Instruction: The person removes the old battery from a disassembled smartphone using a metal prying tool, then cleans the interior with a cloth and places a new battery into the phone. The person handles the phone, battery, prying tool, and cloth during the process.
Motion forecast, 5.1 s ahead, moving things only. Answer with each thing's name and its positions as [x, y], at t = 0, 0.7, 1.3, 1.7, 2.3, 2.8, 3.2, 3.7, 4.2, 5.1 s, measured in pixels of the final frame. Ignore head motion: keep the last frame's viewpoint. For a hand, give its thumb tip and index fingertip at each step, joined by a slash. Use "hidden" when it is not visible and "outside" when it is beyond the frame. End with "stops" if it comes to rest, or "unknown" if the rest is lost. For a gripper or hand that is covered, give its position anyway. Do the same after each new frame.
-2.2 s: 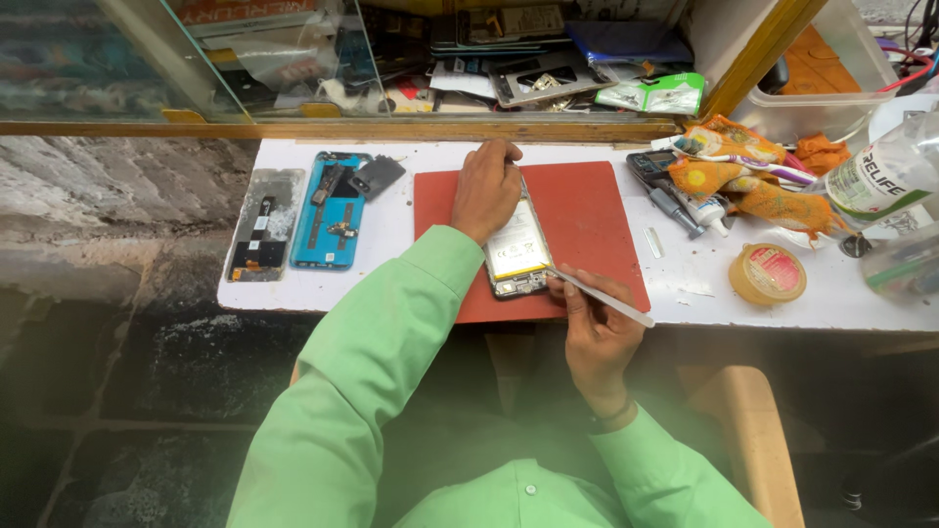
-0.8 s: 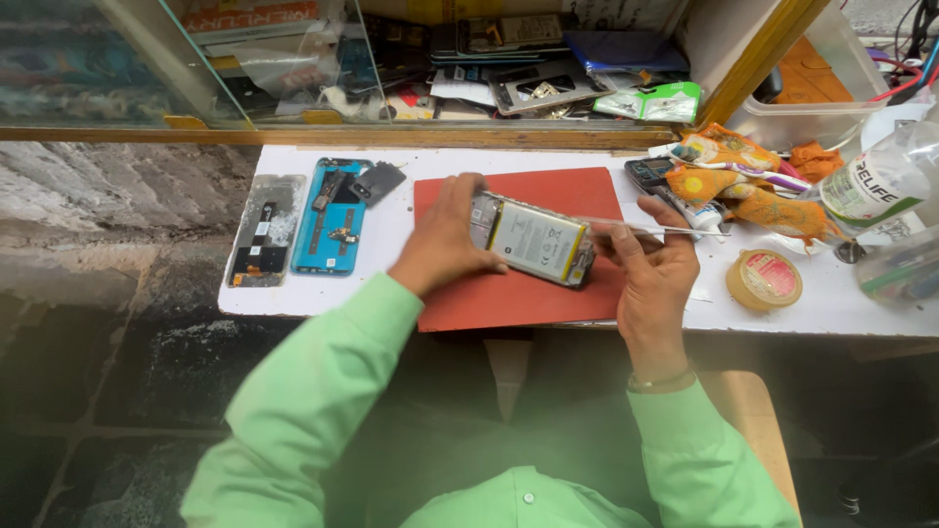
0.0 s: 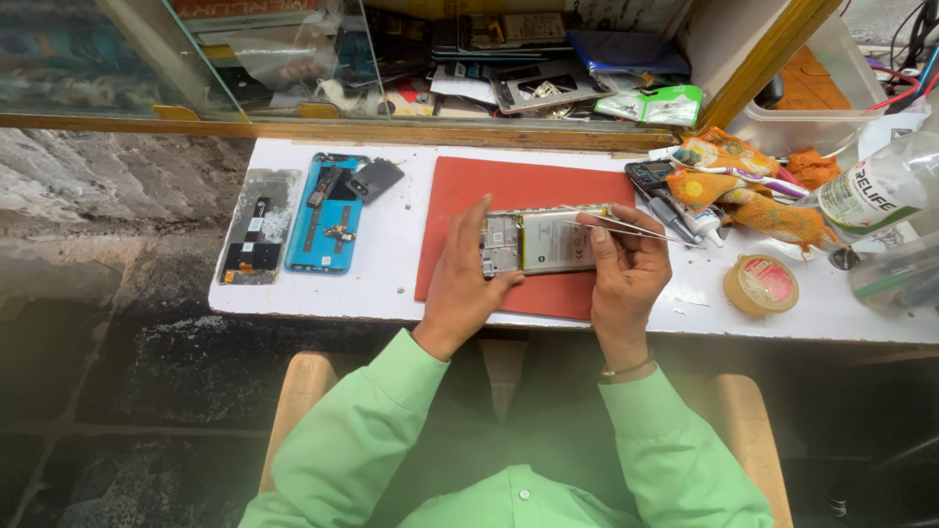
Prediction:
long metal tweezers: [634, 229] [629, 218] [619, 232] [614, 256] [641, 176] [633, 218] [626, 236] [608, 264] [588, 181] [596, 163]
left hand: [520, 279]/[488, 198] [485, 253]/[492, 200] [491, 254]/[499, 203] [494, 252]/[503, 202] [484, 257]/[509, 213] [492, 252]/[504, 202] [492, 251]/[504, 201] [493, 251]/[504, 207] [492, 253]/[507, 211] [490, 251]/[515, 225]
right hand: [598, 230]/[615, 209] [595, 221]/[616, 201] [579, 221]/[592, 210] [579, 229]/[588, 224] [593, 216]/[609, 199] [591, 225]/[601, 206] [576, 231]/[582, 215] [566, 241]/[567, 229] [552, 211]/[558, 197] [566, 211]/[563, 192]

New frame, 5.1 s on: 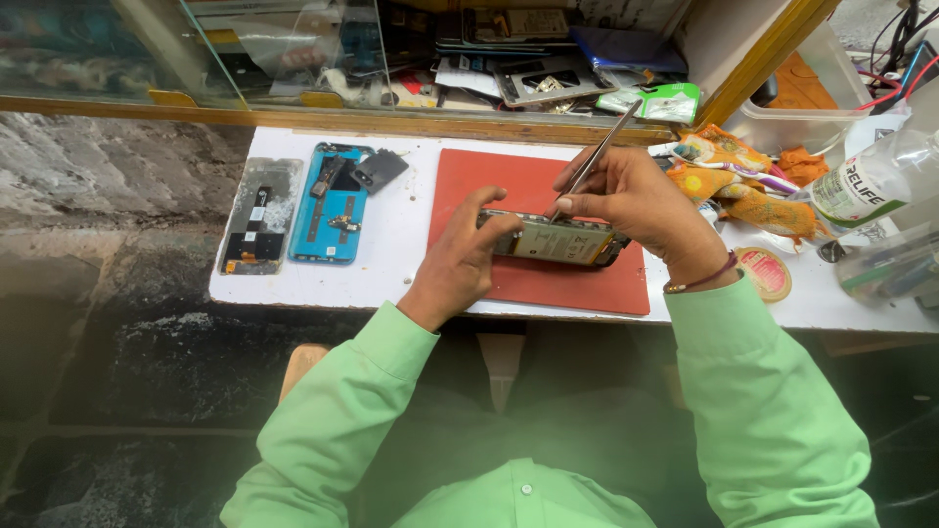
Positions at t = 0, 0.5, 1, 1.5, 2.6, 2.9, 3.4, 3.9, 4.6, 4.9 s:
white battery with yellow edges: [560, 242] [557, 241] [554, 241] [542, 239] [539, 242] [537, 247] [541, 245] [555, 244] [564, 245] [565, 245]
long metal tweezers: [596, 158] [601, 164] [607, 186] [597, 229] [599, 239] [593, 263] [581, 215] [576, 176] [613, 174] [779, 172]
left hand: [490, 244]/[516, 219] [518, 235]/[513, 224] [509, 239]/[509, 236] [510, 243]/[509, 242] [515, 236]/[522, 216] [514, 244]/[520, 228] [520, 245]/[523, 227] [538, 225]/[523, 219] [540, 217]/[519, 222] [538, 215]/[518, 221]
right hand: [565, 205]/[562, 186] [560, 208]/[555, 191] [557, 216]/[560, 194] [549, 224]/[554, 212] [548, 228]/[552, 207] [554, 246]/[551, 219] [547, 226]/[542, 215] [547, 202]/[547, 196] [581, 207]/[580, 203] [744, 171]/[729, 184]

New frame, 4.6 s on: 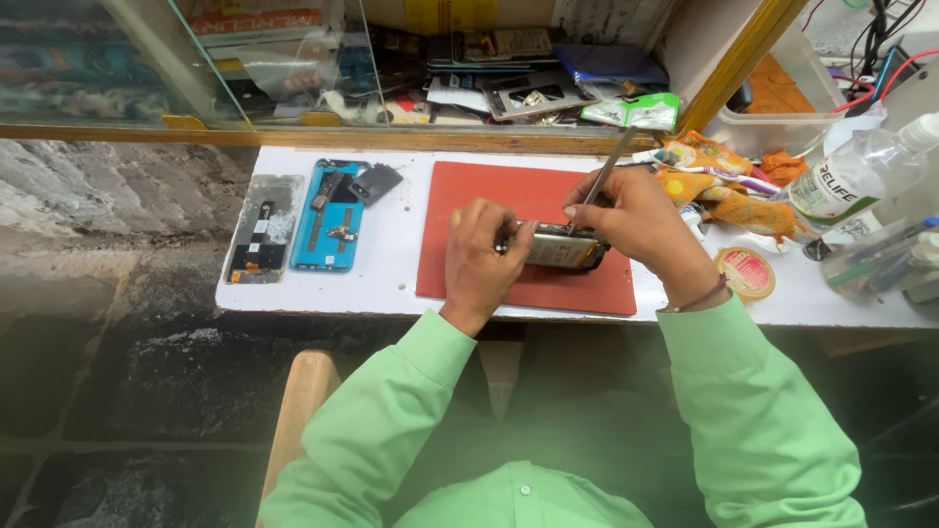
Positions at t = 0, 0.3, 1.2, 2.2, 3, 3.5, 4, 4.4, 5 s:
opened smartphone chassis: [543, 245] [546, 245] [543, 245] [546, 246] [542, 247] [541, 244] [539, 233] [556, 247] [511, 233]
white battery with yellow edges: [556, 251] [558, 251] [551, 250] [556, 252] [556, 252] [552, 250] [546, 233] [556, 241] [505, 230]
long metal tweezers: [600, 180] [756, 173] [808, 278] stops
small flat metal prying blade: hidden [637, 248] [637, 248] [604, 273] [576, 235] [584, 232] [600, 251] [549, 185] [560, 216]
left hand: [532, 225]/[512, 229] [531, 223]/[511, 229] [524, 223]/[503, 232] [529, 224]/[508, 231] [533, 227]/[514, 234] [545, 241]/[513, 228] [541, 219]/[502, 214] [539, 224]/[533, 219] [485, 232]/[460, 204]
right hand: [573, 214]/[572, 210] [727, 174]/[714, 187] [662, 285]/[667, 275] [624, 278]/[627, 270] [589, 236]/[595, 230] [587, 232]/[583, 214] [610, 255]/[602, 251] [561, 191]/[555, 190] [572, 221]/[574, 212]

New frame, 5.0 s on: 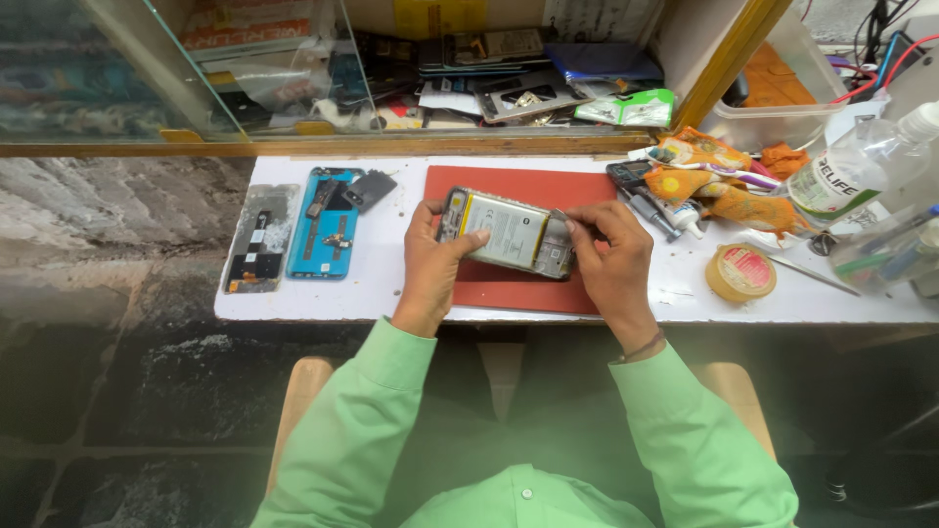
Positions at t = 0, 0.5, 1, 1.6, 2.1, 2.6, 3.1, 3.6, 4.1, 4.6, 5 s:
opened smartphone chassis: [509, 235] [516, 246] [520, 246] [529, 249] stops
white battery with yellow edges: [503, 232] [512, 246] [516, 246] [521, 249] [520, 247] [520, 250] [528, 252] [524, 248] [527, 252] [534, 251] [525, 247]
small flat metal prying blade: [559, 216] [538, 216] [531, 218] [540, 218] [534, 216] [512, 219] [517, 218] [514, 217] [503, 220] [504, 219] [499, 214]
left hand: [484, 234]/[458, 207] [495, 251]/[482, 218] [499, 252]/[488, 220] [482, 237]/[487, 227] [481, 234]/[488, 223] [484, 235]/[489, 231] [488, 239]/[492, 232] [486, 231]/[491, 229] [489, 237]/[491, 236] [493, 242]/[496, 238] [489, 233]/[491, 230]
right hand: [570, 222]/[572, 212] [550, 220]/[549, 211] [545, 223]/[543, 215] [553, 222]/[551, 216] [545, 216]/[545, 207] [524, 220]/[527, 213] [527, 221]/[527, 214] [523, 217]/[524, 210] [510, 223]/[510, 216] [515, 223]/[513, 215] [507, 217]/[507, 211]

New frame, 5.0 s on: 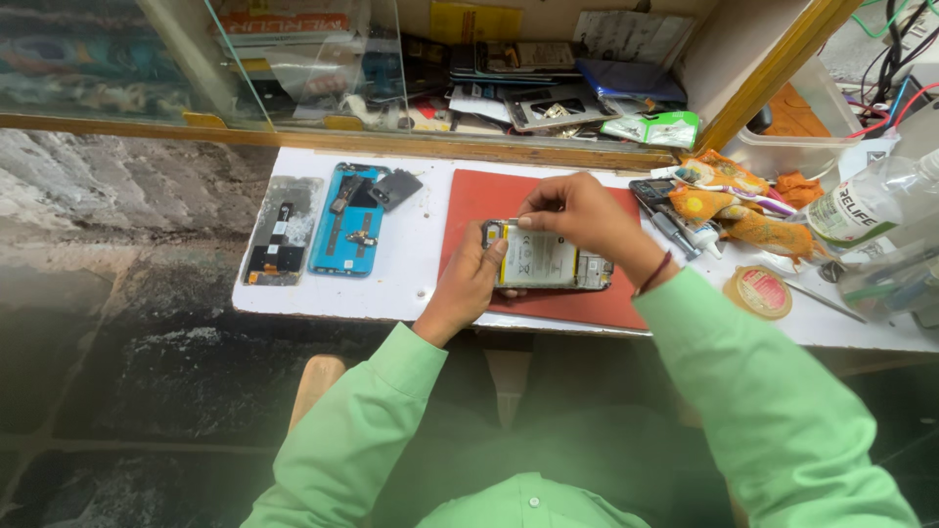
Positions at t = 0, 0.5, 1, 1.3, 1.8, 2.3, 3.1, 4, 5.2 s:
small flat metal prying blade: [514, 221] [618, 211] [623, 247] [613, 246] [584, 261] [570, 274] hidden hidden hidden
left hand: [504, 240]/[505, 237] [500, 238]/[489, 214] [522, 297]/[483, 197] [517, 292]/[482, 197] [517, 288]/[477, 201] [520, 291]/[498, 216] [515, 283]/[517, 231] [514, 268]/[529, 236] [513, 255]/[516, 237]
right hand: [521, 225]/[521, 219] [623, 215]/[626, 210] [626, 260]/[623, 248] [612, 254]/[611, 248] [582, 277]/[584, 253] [574, 270]/[576, 266] [564, 270]/[569, 261] [543, 283]/[561, 240] [540, 255]/[539, 237]

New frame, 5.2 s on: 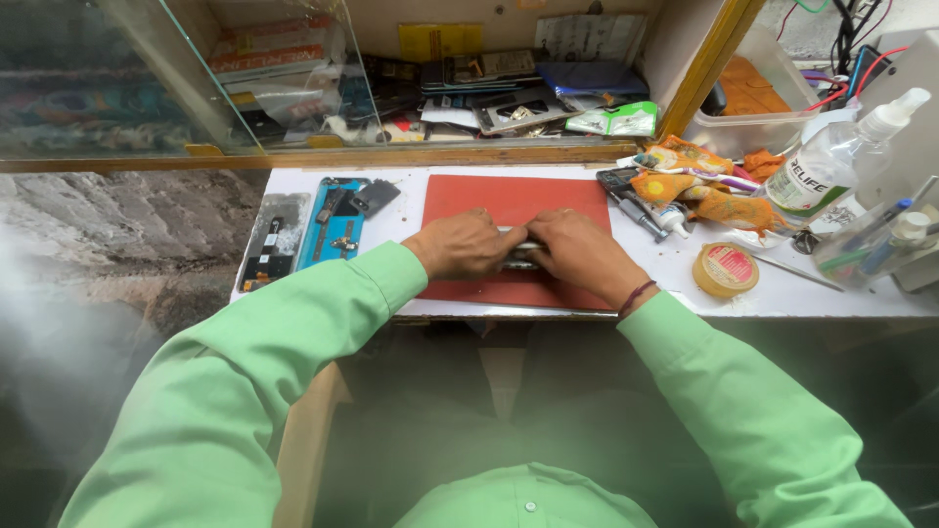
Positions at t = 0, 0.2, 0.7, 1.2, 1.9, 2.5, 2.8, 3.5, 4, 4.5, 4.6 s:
white battery with yellow edges: [519, 239] [512, 242] [509, 237] [509, 216] [571, 197] [553, 222] [552, 219] [546, 220] [554, 220] stops
left hand: [503, 255]/[506, 237] [500, 260]/[508, 221] [503, 254]/[481, 185] [489, 257]/[460, 198] [484, 258]/[468, 217] [526, 251]/[496, 205] [538, 223]/[531, 215] [524, 224]/[542, 224] [541, 226]/[518, 188] [520, 224]/[505, 197] [527, 234]/[518, 214]
right hand: [529, 253]/[527, 235] [527, 262]/[528, 240] [534, 249]/[532, 238] [531, 224]/[539, 225] [599, 199]/[581, 209] [579, 229]/[559, 228] [566, 243]/[559, 228] [569, 236]/[564, 227] stops

